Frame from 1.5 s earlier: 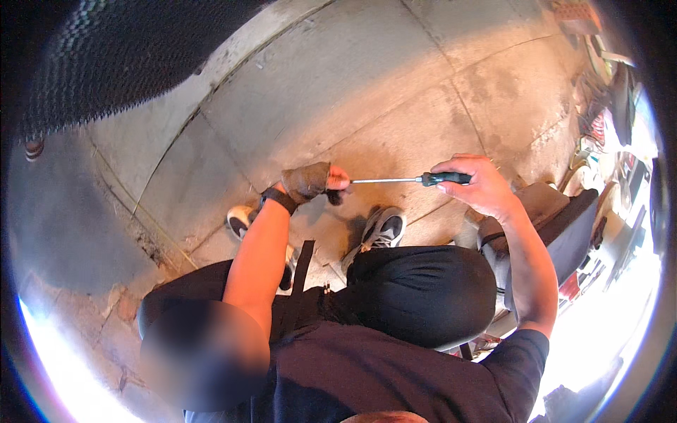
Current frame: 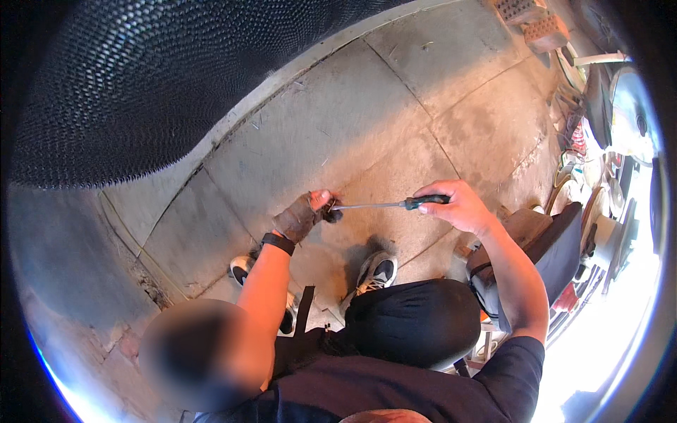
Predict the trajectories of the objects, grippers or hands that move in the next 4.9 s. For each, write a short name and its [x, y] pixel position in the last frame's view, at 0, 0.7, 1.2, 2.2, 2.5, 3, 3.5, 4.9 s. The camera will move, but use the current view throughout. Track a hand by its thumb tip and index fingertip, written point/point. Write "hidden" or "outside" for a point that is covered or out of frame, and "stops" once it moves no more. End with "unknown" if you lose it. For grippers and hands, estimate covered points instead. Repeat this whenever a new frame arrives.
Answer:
green-handled screwdriver: [400, 204] [378, 90] [352, 98] [336, 111] [357, 166] [377, 165] [363, 160] [301, 153]
left hand: [330, 195]/[339, 198] [314, 201]/[321, 201] [309, 201]/[320, 196] [295, 189]/[309, 186] [272, 172]/[297, 174] [309, 196]/[314, 204] [252, 192]/[259, 189] [251, 197]/[259, 195]
right hand: [424, 209]/[418, 198] [390, 100]/[391, 96] [365, 106]/[367, 102] [350, 121]/[352, 114] [384, 165]/[377, 155] [400, 165]/[394, 158] [383, 162]/[379, 154] [318, 157]/[317, 146]

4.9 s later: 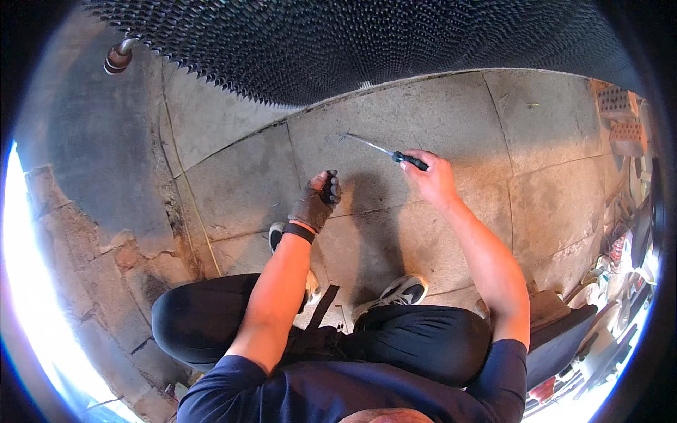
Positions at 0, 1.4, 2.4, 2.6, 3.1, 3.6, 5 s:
green-handled screwdriver: [390, 153] [400, 155] [365, 170] [347, 202] [319, 211] [315, 203] [336, 222]
left hand: [322, 173]/[329, 174] [342, 188]/[351, 185] [241, 157]/[237, 163] [192, 184]/[197, 200] [221, 208]/[231, 210] [233, 202]/[243, 200] [252, 200]/[260, 206]
right hand: [405, 165]/[407, 154] [416, 163]/[418, 155] [389, 175]/[386, 169] [365, 201]/[365, 191] [330, 214]/[331, 204] [327, 206]/[328, 197] [348, 224]/[348, 212]

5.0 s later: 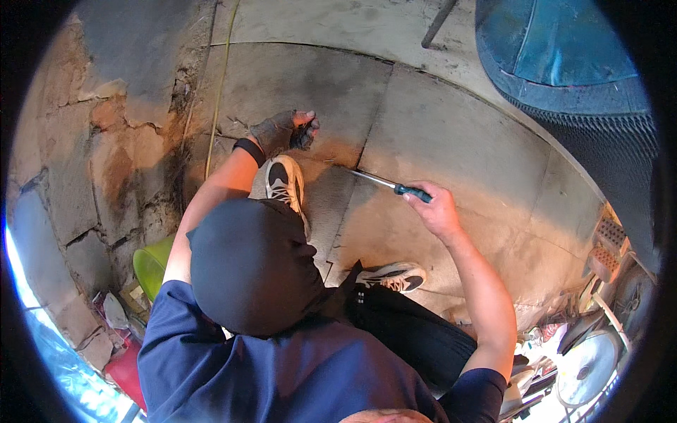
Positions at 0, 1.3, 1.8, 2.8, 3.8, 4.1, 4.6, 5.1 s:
green-handled screwdriver: [394, 186] [456, 125] [421, 112] [395, 180] [468, 241] [502, 253] [472, 271] [463, 332]
left hand: [313, 115]/[316, 126] [330, 140]/[327, 154] [329, 136]/[331, 147] [274, 105]/[283, 112] [343, 176]/[335, 179] [382, 192]/[368, 192] [452, 195]/[428, 203] [432, 271]/[414, 267]
right hand: [408, 196]/[410, 184] [466, 142]/[465, 138] [434, 128]/[437, 124] [415, 189]/[414, 180] [472, 254]/[474, 247] [498, 268]/[501, 265] [479, 289]/[480, 282] [467, 353]/[467, 342]

